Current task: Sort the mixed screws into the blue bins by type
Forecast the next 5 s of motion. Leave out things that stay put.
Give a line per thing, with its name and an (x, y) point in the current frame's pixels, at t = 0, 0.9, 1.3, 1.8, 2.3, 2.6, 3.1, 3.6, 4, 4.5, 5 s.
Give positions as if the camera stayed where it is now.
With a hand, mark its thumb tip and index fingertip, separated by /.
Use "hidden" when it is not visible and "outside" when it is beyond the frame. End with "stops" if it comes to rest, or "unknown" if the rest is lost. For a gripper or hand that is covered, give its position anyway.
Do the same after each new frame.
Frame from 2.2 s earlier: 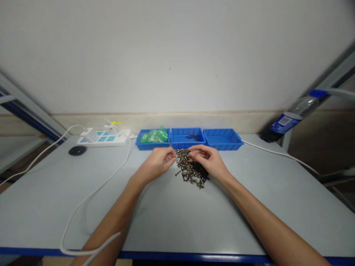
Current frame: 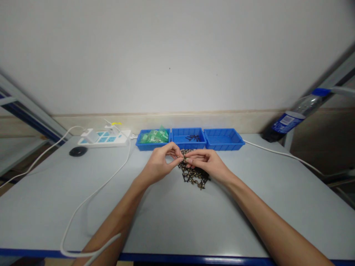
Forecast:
silver screw: hidden (180, 155) (187, 158) (215, 138) (217, 137) stops
black screw: hidden hidden hidden hidden hidden hidden (171, 170) (170, 178) (172, 172) (184, 159) hidden
left hand: (183, 158)/(180, 157) (179, 157)/(182, 156) (188, 160)/(187, 158) (176, 165)/(182, 164) (176, 164)/(180, 164) (177, 163)/(178, 160) (179, 156)/(176, 153) (176, 174)/(176, 167) (168, 171)/(173, 169) (184, 160)/(179, 156) (175, 162)/(180, 161)
right hand: (187, 161)/(185, 157) (192, 153)/(190, 147) (190, 162)/(187, 156) (214, 137)/(217, 133) (202, 144)/(204, 139) (201, 144)/(202, 140) (192, 155)/(191, 151) (194, 150)/(194, 143) (196, 148)/(195, 142) (188, 160)/(187, 156) (195, 150)/(195, 139)

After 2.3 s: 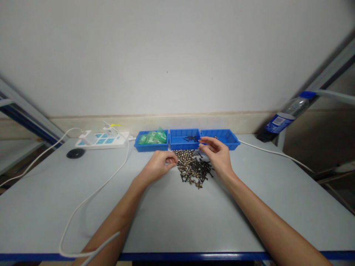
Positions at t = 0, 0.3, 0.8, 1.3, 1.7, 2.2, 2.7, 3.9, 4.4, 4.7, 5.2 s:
black screw: hidden hidden (169, 170) (168, 178) (170, 172) (182, 159) hidden hidden hidden hidden hidden
left hand: (175, 164)/(178, 164) (175, 164)/(177, 161) (177, 156)/(174, 154) (174, 174)/(174, 167) (166, 171)/(172, 169) (182, 160)/(177, 157) (174, 163)/(178, 162) (179, 159)/(179, 159) (173, 163)/(175, 165) (174, 156)/(175, 157) (181, 162)/(180, 160)
right hand: (199, 145)/(201, 139) (198, 145)/(199, 140) (190, 155)/(188, 151) (191, 150)/(191, 144) (193, 148)/(192, 142) (186, 160)/(185, 156) (192, 150)/(192, 139) (186, 160)/(184, 156) (192, 152)/(191, 138) (189, 154)/(187, 148) (189, 153)/(188, 146)

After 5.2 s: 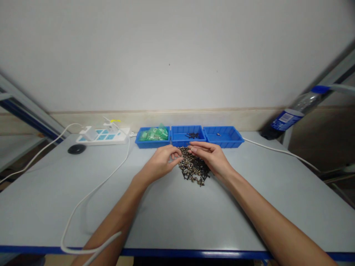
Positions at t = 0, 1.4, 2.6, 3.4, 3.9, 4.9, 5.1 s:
left hand: (182, 159)/(182, 157) (187, 153)/(186, 155) (183, 158)/(183, 159) (182, 163)/(184, 163) (180, 162)/(184, 162) (176, 164)/(182, 162) (175, 160)/(181, 157)
right hand: (191, 150)/(190, 143) (189, 157)/(189, 153) (187, 160)/(184, 156) (211, 136)/(215, 128) (205, 139)/(207, 132) (202, 140)/(202, 135) (201, 142)/(200, 138)

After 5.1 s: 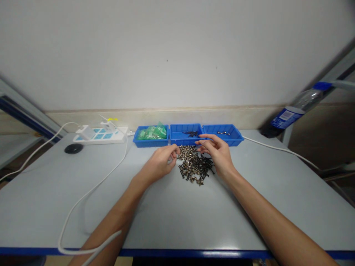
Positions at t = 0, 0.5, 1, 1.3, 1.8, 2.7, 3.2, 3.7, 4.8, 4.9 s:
silver screw: (178, 155) (182, 154) (204, 139) hidden hidden hidden hidden hidden hidden hidden
black screw: hidden hidden hidden (180, 162) (185, 156) hidden hidden hidden hidden hidden
left hand: (174, 159)/(180, 157) (182, 155)/(181, 150) (181, 165)/(181, 166) (179, 161)/(179, 165) (182, 158)/(183, 158) (180, 165)/(183, 165) (179, 163)/(179, 166) (179, 158)/(179, 160) (178, 165)/(178, 165) (180, 166)/(184, 162)
right hand: (200, 141)/(199, 137) (187, 158)/(184, 152) (208, 136)/(206, 134) (202, 139)/(200, 133) (186, 159)/(184, 155) (196, 145)/(195, 134) (196, 144)/(194, 135) (194, 150)/(191, 144) (197, 144)/(195, 134) (196, 144)/(194, 135)

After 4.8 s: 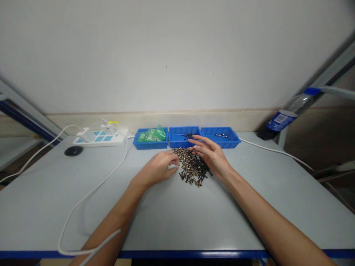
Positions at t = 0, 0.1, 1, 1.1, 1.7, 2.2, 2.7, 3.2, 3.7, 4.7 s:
silver screw: (176, 166) (176, 166) (183, 157) (185, 157) (199, 142) hidden hidden hidden hidden hidden
silver screw: hidden hidden hidden hidden hidden hidden (182, 154) (186, 155) (208, 137) hidden
left hand: (177, 166)/(177, 167) (179, 168)/(182, 164) (184, 158)/(180, 152) (184, 158)/(177, 150) (178, 161)/(181, 159) (175, 160)/(180, 160) (184, 155)/(179, 154) (187, 156)/(181, 154) (181, 169)/(186, 169) (183, 166)/(183, 166)
right hand: (195, 146)/(193, 136) (195, 146)/(193, 137) (189, 158)/(186, 153) (188, 160)/(184, 156) (199, 141)/(201, 138) (204, 139)/(206, 133) (190, 152)/(189, 147) (188, 157)/(185, 152) (209, 136)/(211, 134) (205, 138)/(206, 136)

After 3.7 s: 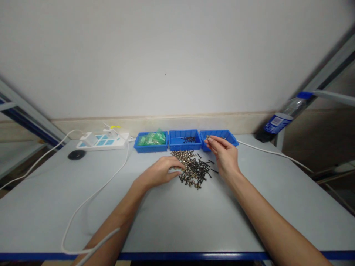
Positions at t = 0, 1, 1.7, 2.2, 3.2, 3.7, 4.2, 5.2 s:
silver screw: hidden hidden (178, 154) (185, 158) hidden hidden hidden hidden
silver screw: hidden hidden hidden hidden (176, 165) (184, 158) (185, 160) hidden
left hand: (181, 172)/(186, 171) (182, 168)/(183, 169) (180, 155)/(177, 154) (185, 157)/(182, 156) (174, 165)/(177, 165) (185, 160)/(179, 158) (186, 163)/(182, 160) (177, 169)/(179, 168)
right hand: (208, 139)/(210, 137) (204, 141)/(204, 139) (188, 156)/(188, 153) (186, 159)/(186, 156) (204, 142)/(206, 137) (189, 157)/(187, 153) (188, 160)/(187, 156) (205, 141)/(206, 136)

